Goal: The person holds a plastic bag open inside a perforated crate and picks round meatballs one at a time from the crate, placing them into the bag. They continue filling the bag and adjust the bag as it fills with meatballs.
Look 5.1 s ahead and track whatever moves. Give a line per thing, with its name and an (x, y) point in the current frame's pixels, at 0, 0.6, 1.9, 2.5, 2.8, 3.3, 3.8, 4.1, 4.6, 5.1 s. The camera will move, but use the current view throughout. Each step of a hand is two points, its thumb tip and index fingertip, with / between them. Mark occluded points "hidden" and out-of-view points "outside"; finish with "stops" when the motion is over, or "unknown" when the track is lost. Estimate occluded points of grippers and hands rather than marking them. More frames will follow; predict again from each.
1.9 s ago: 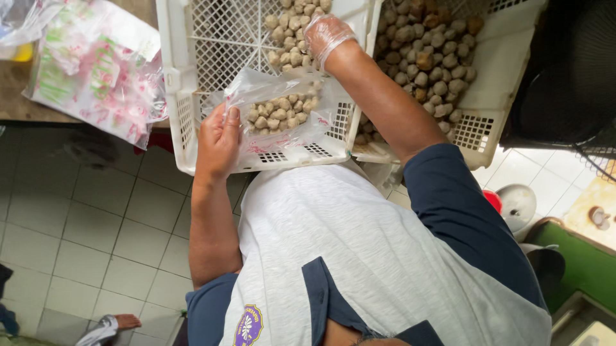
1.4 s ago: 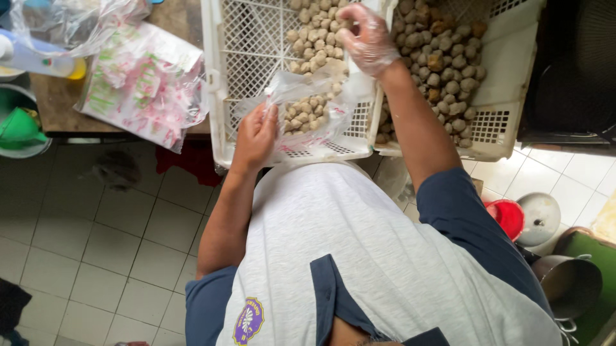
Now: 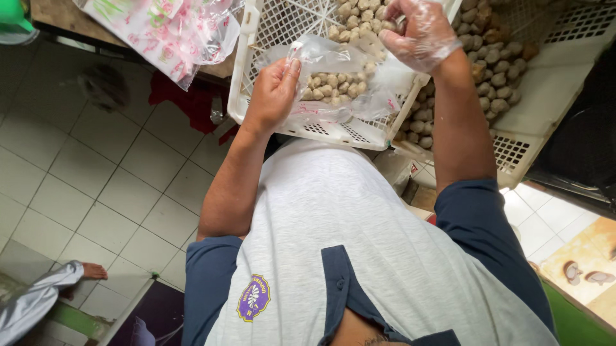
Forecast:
left hand: (298, 62)/(303, 80) (315, 80)/(313, 92) (302, 64)/(303, 83) (299, 62)/(309, 75) (298, 63)/(307, 75) (301, 63)/(312, 72) (300, 64)/(310, 75) (300, 63)/(311, 69) (299, 62)/(310, 69) (298, 60)/(306, 75)
right hand: (382, 35)/(386, 25) (375, 19)/(369, 8) (369, 17)/(367, 12) (351, 67)/(346, 54) outside (365, 65)/(367, 60) (370, 10)/(369, 6) (365, 15)/(367, 10) outside (354, 42)/(351, 37)

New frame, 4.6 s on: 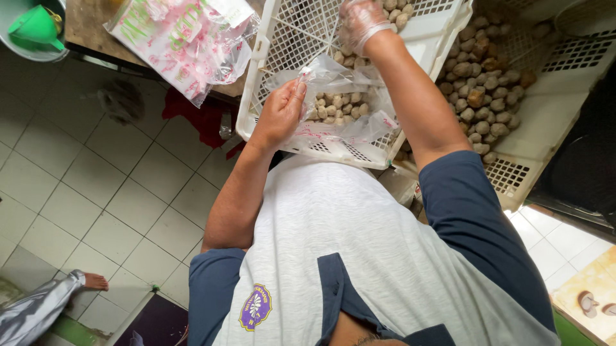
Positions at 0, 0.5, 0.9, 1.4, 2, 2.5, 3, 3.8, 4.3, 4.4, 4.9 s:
left hand: (306, 84)/(316, 91) (304, 83)/(312, 96) (303, 82)/(311, 95) (305, 86)/(305, 105) (310, 85)/(317, 98) (296, 87)/(309, 90) (322, 111)/(320, 87) (316, 93)/(324, 90) (316, 103)/(321, 100) stops
right hand: (344, 23)/(341, 12) (357, 68)/(354, 63) (360, 27)/(355, 18) (360, 36)/(353, 25) (364, 68)/(363, 63) (358, 1)/outside outside (345, 117)/(340, 111) (392, 20)/(395, 18) (393, 21)/(396, 19) (390, 15)/(393, 18)

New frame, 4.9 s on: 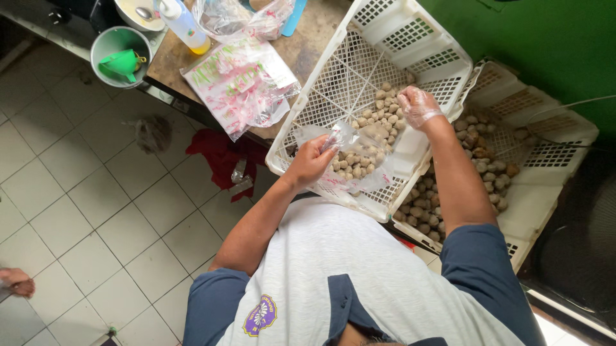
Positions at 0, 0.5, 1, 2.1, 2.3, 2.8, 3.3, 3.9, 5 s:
left hand: (337, 149)/(341, 148) (337, 148)/(341, 150) (333, 143)/(341, 141) (337, 162)/(339, 167) (334, 146)/(343, 146) (336, 178)/(338, 183) (334, 166)/(342, 170) (326, 139)/(338, 135) (343, 158)/(343, 139)
right hand: (400, 102)/(402, 105) (413, 117)/(414, 116) (446, 117)/(448, 117) (398, 127)/(398, 129) (372, 154)/(371, 155) (377, 156)/(361, 143) (390, 111)/(390, 109) (373, 145)/(368, 146) (368, 167)/(363, 161)

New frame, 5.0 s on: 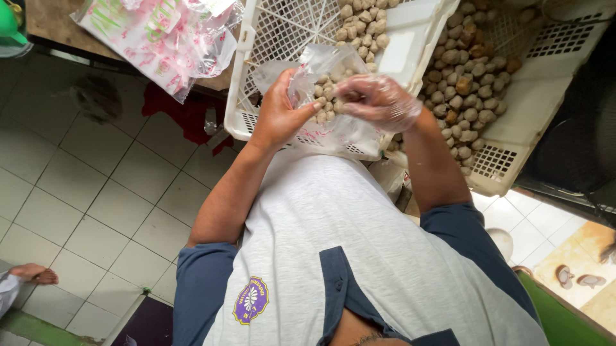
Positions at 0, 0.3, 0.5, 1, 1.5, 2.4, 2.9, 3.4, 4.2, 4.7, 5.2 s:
clear plastic bag with pink print: (325, 96) (335, 101) (327, 100) (329, 101) (329, 103) (327, 102) (327, 105) (326, 102) (334, 96) (336, 106) (316, 109)
left hand: (317, 101)/(313, 76) (307, 112)/(315, 112) (307, 119)/(313, 119) (308, 101)/(301, 104) (302, 88)/(301, 96) (303, 91)/(298, 102) (305, 95)/(302, 104) (305, 94)/(301, 105) (326, 124)/(317, 124) (313, 92)/(307, 104) (312, 127)/(304, 130)
right hand: (349, 105)/(341, 98) (360, 51)/(358, 39) (364, 55)/(363, 41) (384, 36)/(382, 34) (343, 53)/(337, 52) (356, 52)/(352, 55) (349, 29)/(349, 20) (418, 64)/(424, 59) (426, 62)/(429, 59) (451, 75)/(448, 78) (340, 113)/(335, 111)

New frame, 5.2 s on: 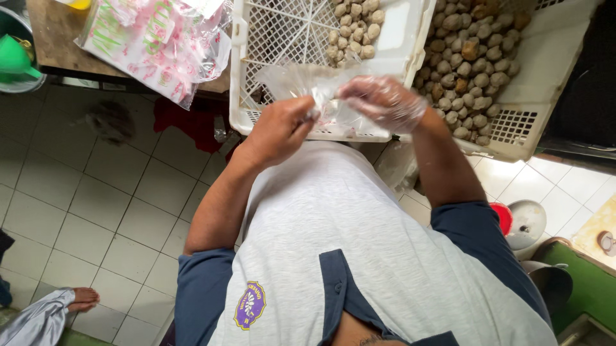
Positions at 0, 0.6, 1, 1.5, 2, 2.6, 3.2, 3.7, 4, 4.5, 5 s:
clear plastic bag with pink print: (318, 94) (319, 91) (321, 91) (330, 89) stops
left hand: (316, 113)/(309, 117) (315, 138)/(310, 133) (316, 136)/(311, 134) (282, 67)/(287, 74) (285, 71)/(290, 70) (288, 72)/(292, 77) (288, 74)/(298, 64) (289, 72)/(299, 60) (289, 74)/(299, 55) (286, 74)/(294, 54) (286, 73)/(298, 61)
right hand: (343, 95)/(338, 94) (362, 58)/(345, 55) unknown

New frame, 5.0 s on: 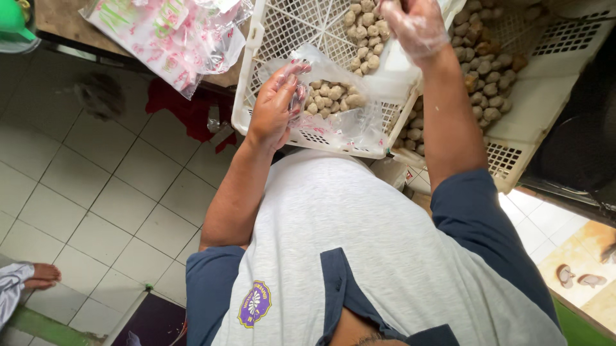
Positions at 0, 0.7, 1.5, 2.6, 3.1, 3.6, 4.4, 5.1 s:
left hand: (294, 79)/(307, 69) (295, 78)/(307, 65) (292, 79)/(303, 64) (293, 80)/(306, 67) (294, 81)/(307, 65) (295, 80)/(307, 66) (295, 80)/(307, 66) (314, 96)/(306, 65)

